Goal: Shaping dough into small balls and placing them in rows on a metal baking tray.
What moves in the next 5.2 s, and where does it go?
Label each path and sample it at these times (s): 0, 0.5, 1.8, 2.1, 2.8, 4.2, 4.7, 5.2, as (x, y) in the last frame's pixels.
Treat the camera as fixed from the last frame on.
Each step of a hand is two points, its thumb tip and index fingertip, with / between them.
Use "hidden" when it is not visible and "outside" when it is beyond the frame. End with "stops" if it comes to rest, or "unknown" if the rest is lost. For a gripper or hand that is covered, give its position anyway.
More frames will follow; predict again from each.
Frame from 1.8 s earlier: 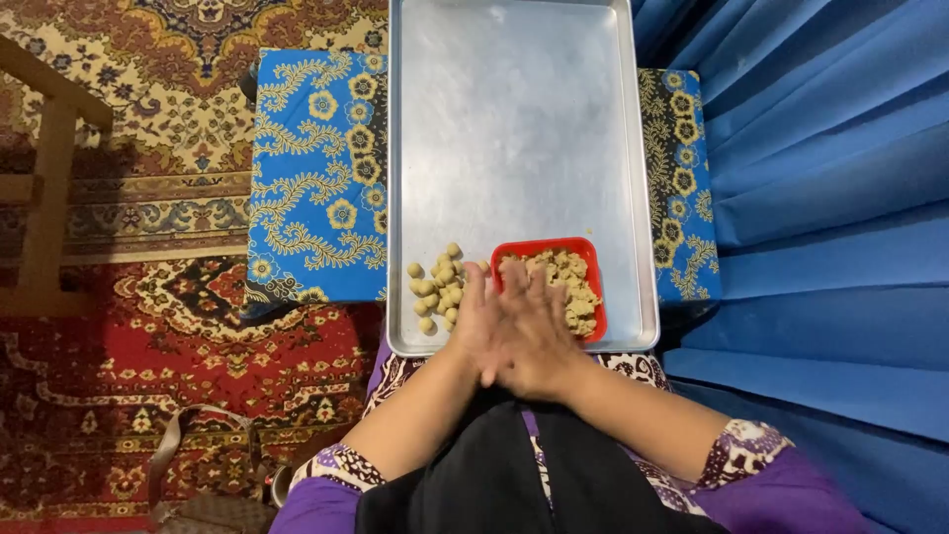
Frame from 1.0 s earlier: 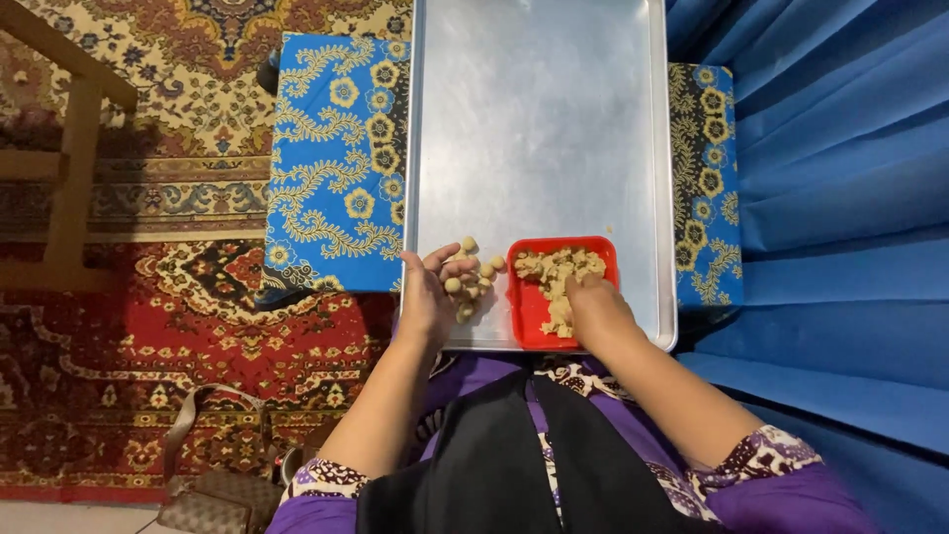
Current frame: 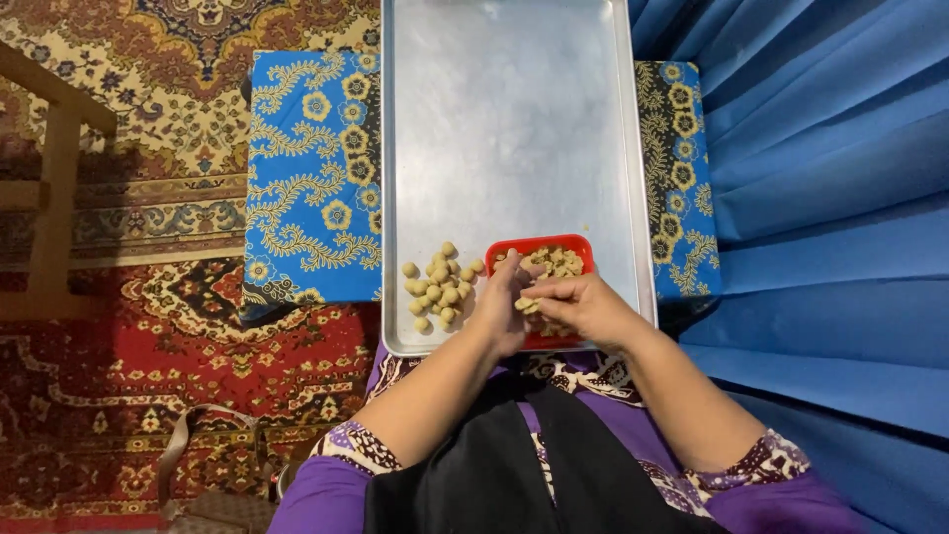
left hand: (509, 248)/(543, 265) (516, 268)/(549, 276) (506, 267)/(551, 242) (476, 249)/(546, 245) (470, 246)/(543, 263) (505, 288)/(564, 274) (512, 302)/(529, 274) (470, 258)/(532, 261)
right hand: (542, 310)/(530, 299) (529, 324)/(521, 320) (512, 284)/(542, 227) (503, 317)/(533, 236) (489, 354)/(516, 257) (494, 299)/(546, 223) (488, 341)/(522, 257) (477, 366)/(503, 271)

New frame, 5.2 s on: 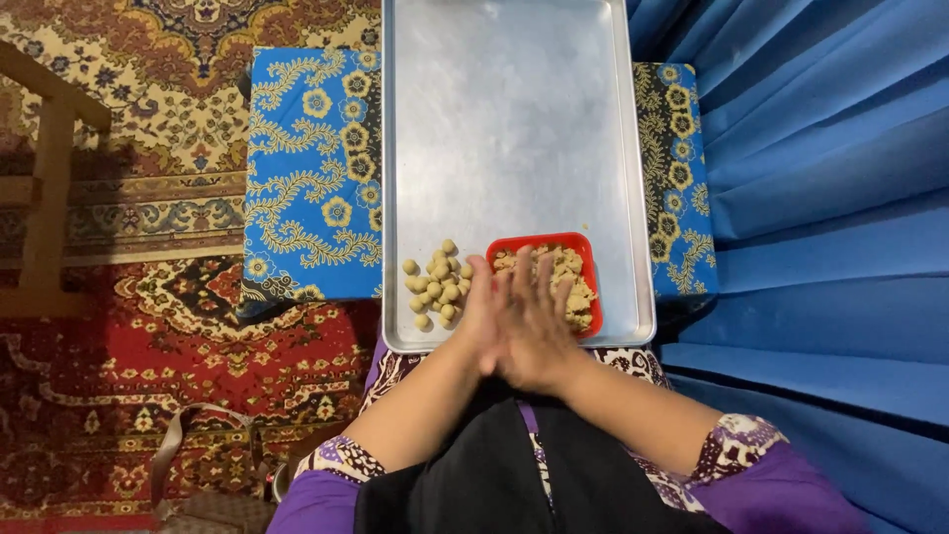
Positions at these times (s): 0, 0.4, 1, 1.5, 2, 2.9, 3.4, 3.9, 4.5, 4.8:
left hand: (470, 252)/(532, 256) (470, 248)/(550, 242) (477, 248)/(551, 268) (472, 253)/(555, 271) (466, 238)/(545, 247) (460, 253)/(535, 262) (465, 261)/(536, 262) (452, 257)/(533, 266) (507, 260)/(538, 268) (510, 271)/(533, 272)
right hand: (476, 360)/(503, 265) (483, 359)/(498, 273) (494, 307)/(538, 228) (492, 303)/(528, 231) (476, 338)/(492, 253) (468, 371)/(484, 277) (488, 349)/(502, 272) (524, 283)/(520, 256) (515, 315)/(510, 312) (526, 313)/(522, 310)

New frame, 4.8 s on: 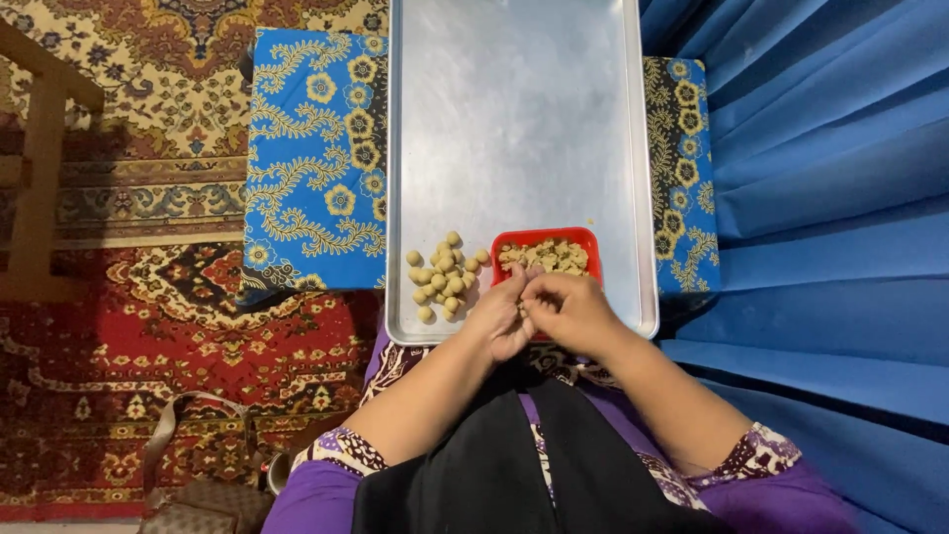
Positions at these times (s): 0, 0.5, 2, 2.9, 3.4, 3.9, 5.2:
left hand: (512, 267)/(535, 269) (475, 248)/(533, 255) (497, 284)/(531, 233) (476, 303)/(516, 238) (470, 243)/(563, 255) (455, 246)/(522, 249) (388, 234)/(419, 230)
right hand: (529, 309)/(525, 307) (567, 280)/(560, 272) (473, 354)/(503, 256) (478, 344)/(505, 251) (482, 317)/(510, 223) (483, 350)/(496, 263) (551, 307)/(558, 293)

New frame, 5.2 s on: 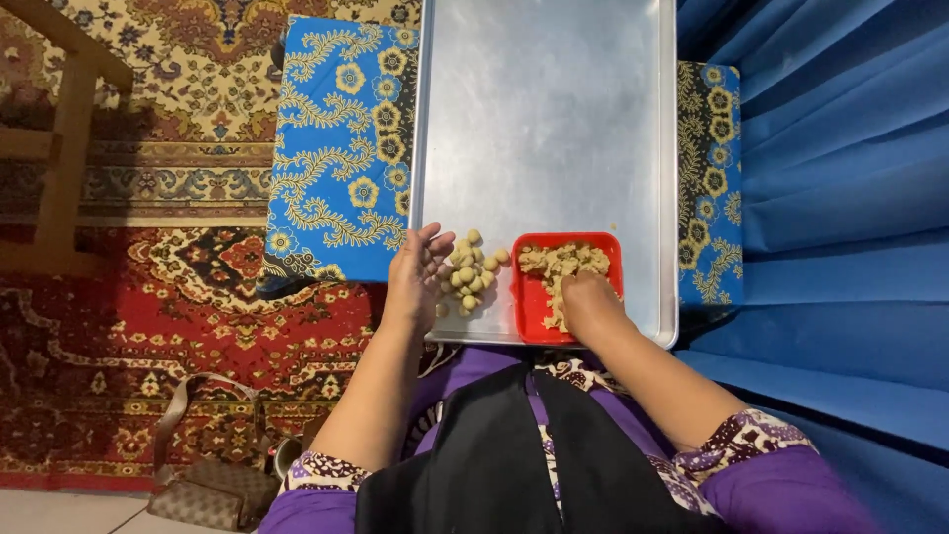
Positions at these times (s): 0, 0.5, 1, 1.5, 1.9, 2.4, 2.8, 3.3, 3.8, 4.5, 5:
small tan dough ball: hidden (572, 283) (545, 305) (529, 299) (515, 294) (521, 295) (526, 304) hidden hidden hidden hidden
left hand: (407, 228)/(436, 225) (493, 230)/(510, 230) (534, 249)/(567, 264) (522, 256)/(530, 236) (479, 233)/(543, 237) (488, 236)/(541, 235) (501, 246)/(550, 249) (496, 237)/(557, 248) (503, 240)/(579, 237) (501, 245)/(557, 261) (513, 254)/(568, 269)
right hand: (565, 308)/(572, 294) (578, 290)/(574, 281) (551, 310)/(547, 291) (569, 287)/(567, 277) (571, 304)/(575, 300) (583, 282)/(574, 267) (534, 307)/(526, 300) (507, 367)/(530, 257) (522, 298)/(575, 222) (508, 356)/(540, 264) (524, 308)/(565, 239)

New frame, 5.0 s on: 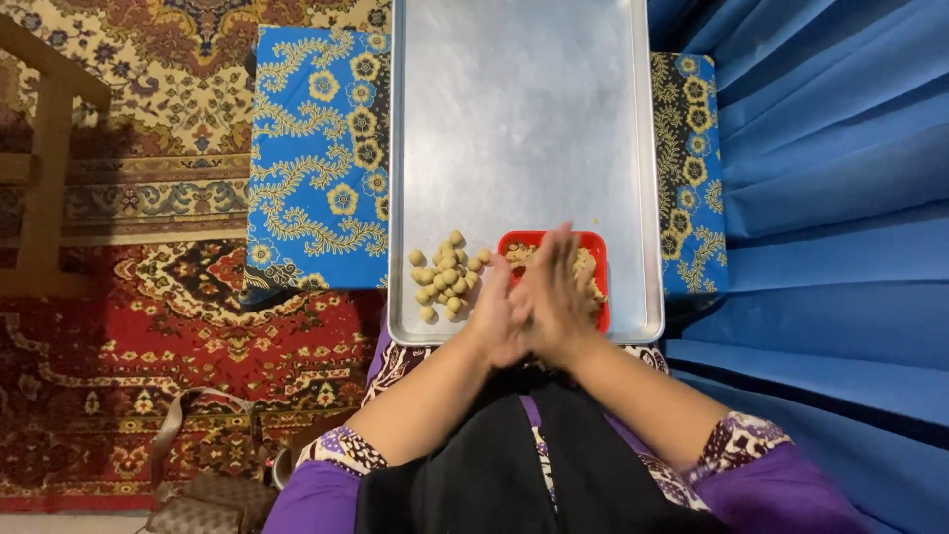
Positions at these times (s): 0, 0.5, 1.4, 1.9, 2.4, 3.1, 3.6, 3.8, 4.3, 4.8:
left hand: (494, 252)/(551, 264) (522, 263)/(566, 266) (483, 246)/(535, 259) (490, 270)/(539, 235) (478, 249)/(542, 256) (505, 253)/(542, 259) (498, 251)/(526, 245) (468, 246)/(536, 245) (478, 251)/(565, 254) (480, 250)/(557, 267)
right hand: (509, 305)/(545, 234) (509, 293)/(547, 217) (494, 295)/(543, 215) (502, 308)/(543, 226) (476, 321)/(500, 234) (525, 317)/(518, 304) (572, 295)/(557, 282) (563, 291)/(554, 263) (509, 286)/(548, 209) (480, 322)/(514, 233)

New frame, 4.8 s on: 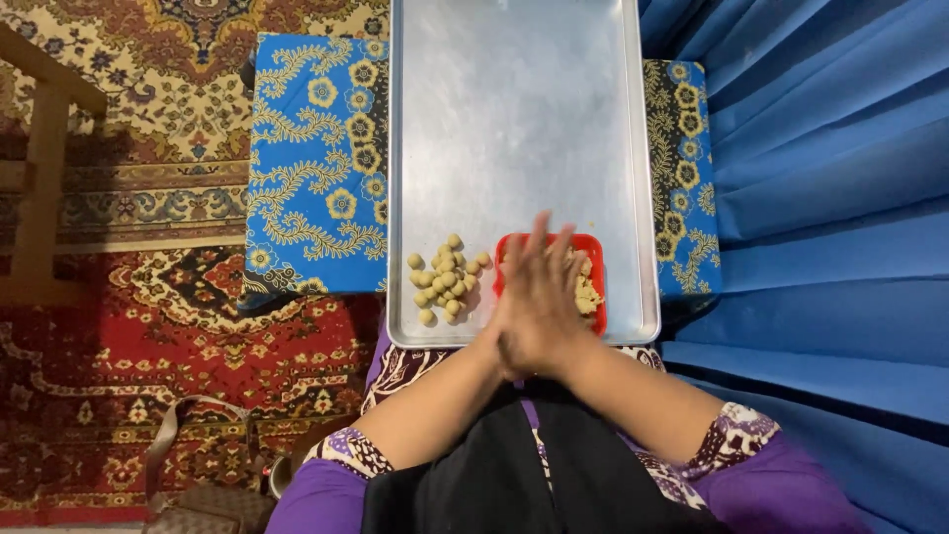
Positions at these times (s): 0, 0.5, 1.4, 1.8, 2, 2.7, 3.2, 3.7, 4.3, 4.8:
left hand: (478, 252)/(553, 270) (478, 336)/(513, 255) (479, 330)/(519, 260) (481, 353)/(503, 246) (466, 243)/(523, 268) (465, 248)/(550, 248) (480, 254)/(556, 254) (477, 277)/(544, 263) (472, 261)/(545, 272) (467, 257)/(542, 274)
right hand: (478, 324)/(512, 235) (485, 348)/(513, 255) (494, 344)/(513, 256) (501, 311)/(532, 232) (501, 322)/(517, 251) (507, 293)/(528, 230) (499, 299)/(533, 224) (497, 309)/(530, 226) (474, 351)/(477, 271) (477, 336)/(491, 243)

